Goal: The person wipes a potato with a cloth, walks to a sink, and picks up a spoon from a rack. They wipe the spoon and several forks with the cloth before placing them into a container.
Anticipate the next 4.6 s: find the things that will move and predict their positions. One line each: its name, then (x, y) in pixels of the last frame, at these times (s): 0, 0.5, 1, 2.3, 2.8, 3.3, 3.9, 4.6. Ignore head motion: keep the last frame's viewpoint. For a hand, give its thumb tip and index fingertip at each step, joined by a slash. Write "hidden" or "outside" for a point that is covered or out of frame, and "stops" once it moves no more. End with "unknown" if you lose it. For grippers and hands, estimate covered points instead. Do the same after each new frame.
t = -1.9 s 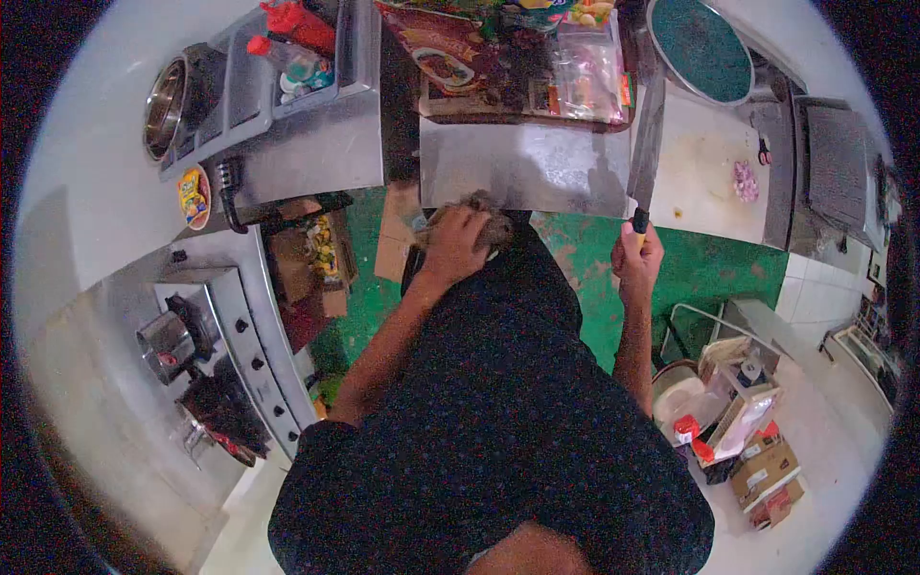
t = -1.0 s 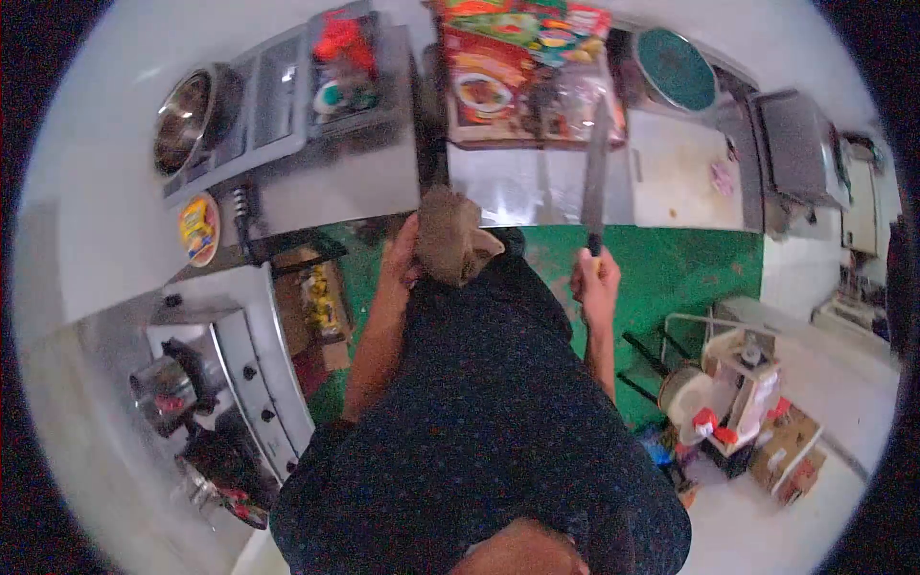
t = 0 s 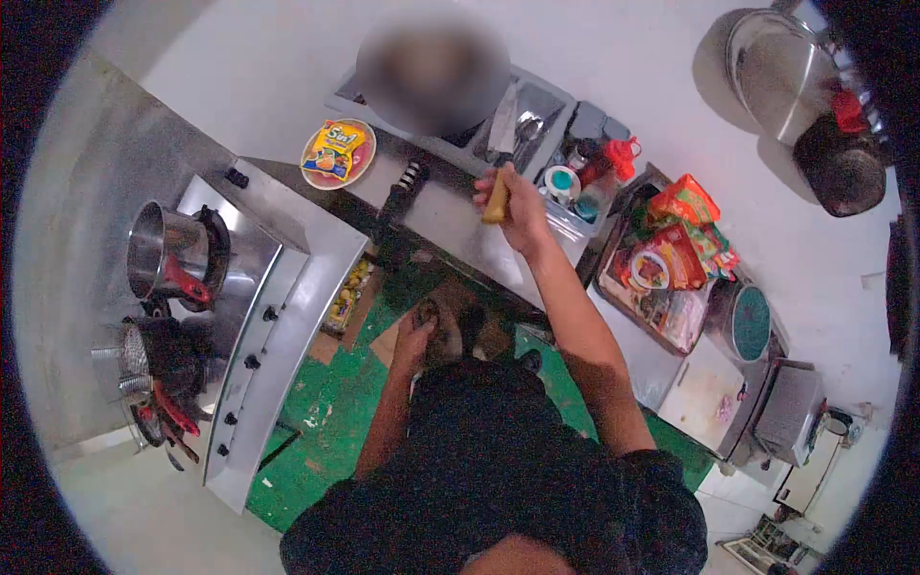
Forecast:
long knife with yellow handle: (502, 152) (454, 140) (460, 196) (333, 91) (333, 91) (333, 91) hidden hidden
brown cloth: (436, 326) (413, 344) (417, 330) (381, 296) (453, 276) (612, 425) (637, 425) (684, 434)
left hand: (433, 320)/(431, 307) (407, 328)/(402, 319) (414, 324)/(405, 319) (368, 295)/(372, 290) (456, 281)/(445, 274) (593, 387)/(603, 356) (600, 408)/(602, 390) (692, 434)/(689, 425)
right hand: (509, 164)/(488, 174) (460, 109)/(452, 126) (439, 171)/(444, 172) (382, 287)/(376, 267) (462, 279)/(463, 263) (619, 420)/(620, 405) (650, 419)/(651, 408) (700, 430)/(694, 418)

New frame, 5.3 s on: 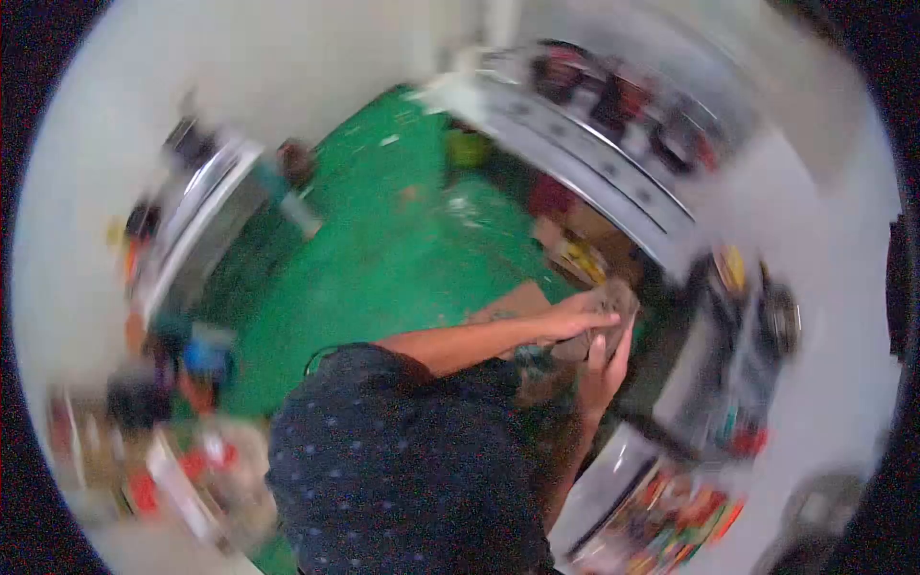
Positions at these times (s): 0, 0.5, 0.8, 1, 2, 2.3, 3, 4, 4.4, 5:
brown cloth: (604, 319) (407, 261) (334, 289) (311, 301) (490, 461) (543, 496) (569, 494) (557, 489) (558, 476) (541, 511)
left hand: (621, 317)/(623, 299) (379, 249)/(392, 246) (291, 284)/(301, 274) (266, 305)/(271, 296) (597, 459)/(598, 432) (555, 504)/(572, 492) (575, 463)/(603, 448) (574, 475)/(593, 458) (568, 458)/(580, 457) (559, 548)/(562, 539)
right hand: (606, 336)/(628, 310) (379, 261)/(395, 235) (301, 291)/(314, 266) (277, 303)/(283, 288) (511, 391)/(502, 378) (573, 471)/(572, 456) (567, 506)/(588, 509) (555, 507)/(571, 503) (564, 504)/(578, 498) (560, 553)/(562, 543)

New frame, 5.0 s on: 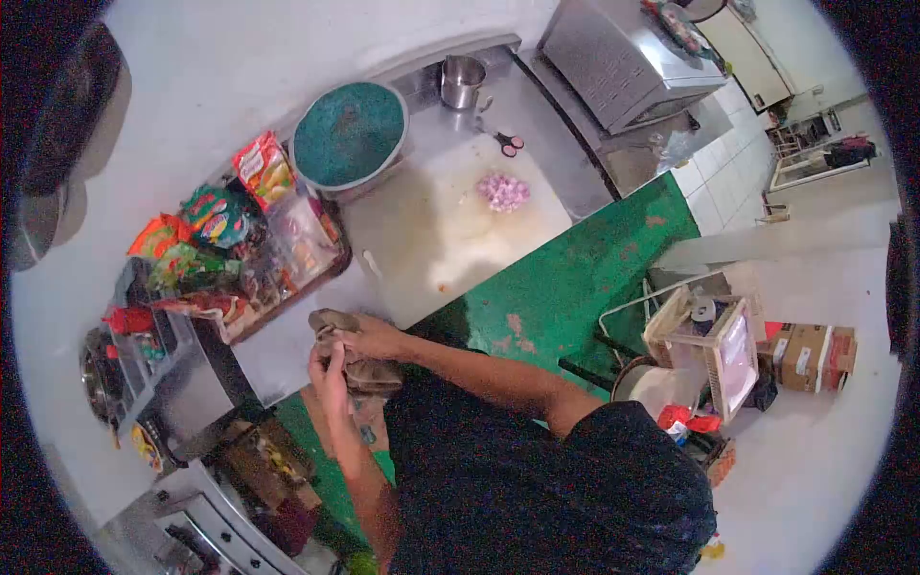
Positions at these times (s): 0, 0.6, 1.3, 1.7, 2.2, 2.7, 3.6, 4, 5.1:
brown cloth: (352, 352) (325, 315) (325, 315) hidden hidden hidden hidden hidden hidden
left hand: (335, 343)/(332, 334) (288, 370)/(286, 357) outside outside outside (538, 551)/(544, 544) outside outside outside
right hand: (335, 337)/(332, 334) (317, 361)/(310, 324) outside outside (393, 532)/(384, 527) outside outside outside outside

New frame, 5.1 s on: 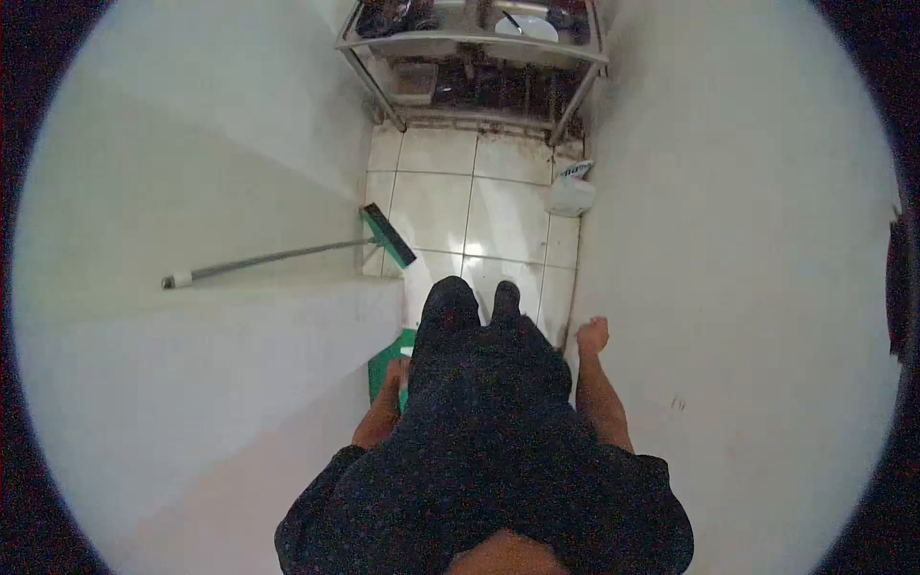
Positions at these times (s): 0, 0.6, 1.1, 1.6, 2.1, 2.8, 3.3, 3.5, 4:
left hand: (408, 362)/(406, 361) (402, 216)/(396, 220) (488, 102)/(488, 112) (502, 84)/(502, 90) (499, 39)/(494, 46) (472, 70)/(474, 76) stops
right hand: (586, 324)/(591, 322) (535, 118)/(530, 129) outside/(566, 4) outside outside outside outside stops

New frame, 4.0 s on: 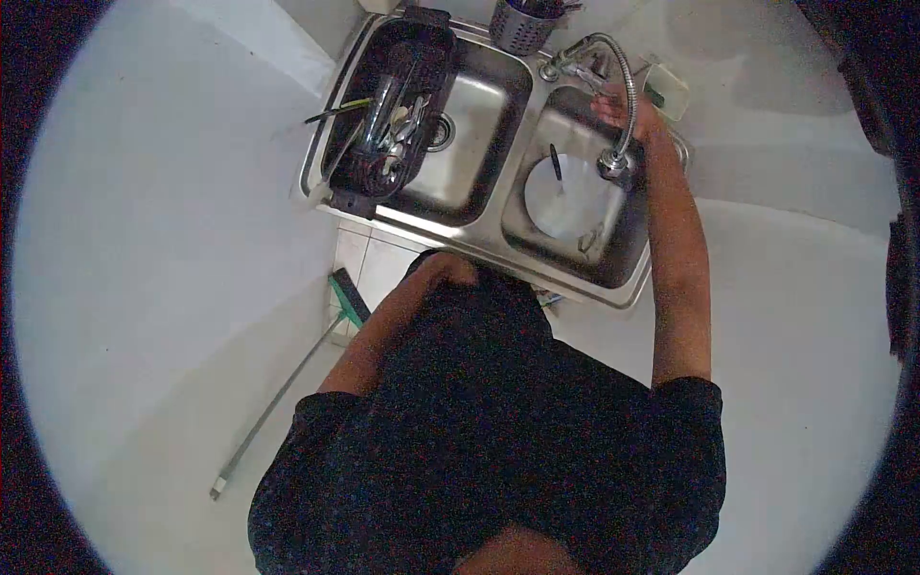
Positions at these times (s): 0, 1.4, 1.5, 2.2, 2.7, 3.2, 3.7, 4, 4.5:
metal spoon: hidden hidden hidden (384, 127) (390, 93) (358, 109) (361, 122) (295, 108) (365, 199)
left hand: (472, 287)/(471, 287) (325, 239)/(329, 246) (318, 244)/(321, 244) (300, 216)/(304, 225) (328, 120)/(332, 113) (325, 93)/(328, 80) (355, 137)/(368, 139) (296, 123)/(308, 121) (365, 222)/(371, 228)
right hand: (612, 83)/(601, 88) (458, 165)/(463, 160) (423, 133)/(430, 124) (397, 121)/(400, 114) (454, 111)/(463, 105) (393, 177)/(402, 159) (389, 193)/(401, 175) (470, 254)/(481, 245) (424, 398)/(425, 396)

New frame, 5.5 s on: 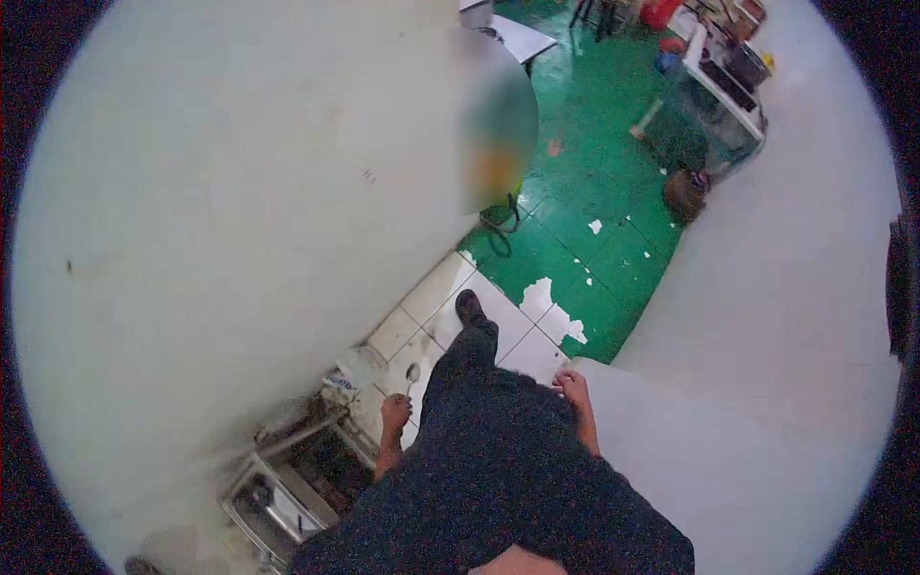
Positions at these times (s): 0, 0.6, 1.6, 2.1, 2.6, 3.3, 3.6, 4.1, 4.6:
metal spoon: (410, 384) (458, 218) (596, 3) outside outside outside outside outside outside
left hand: (403, 393)/(407, 397) (457, 225)/(455, 230) (601, 11)/(600, 10) outside outside outside outside outside outside
right hand: (559, 375)/(558, 375) (584, 286)/(583, 292) (594, 1)/(588, 4) outside/(575, 1) outside outside outside outside outside

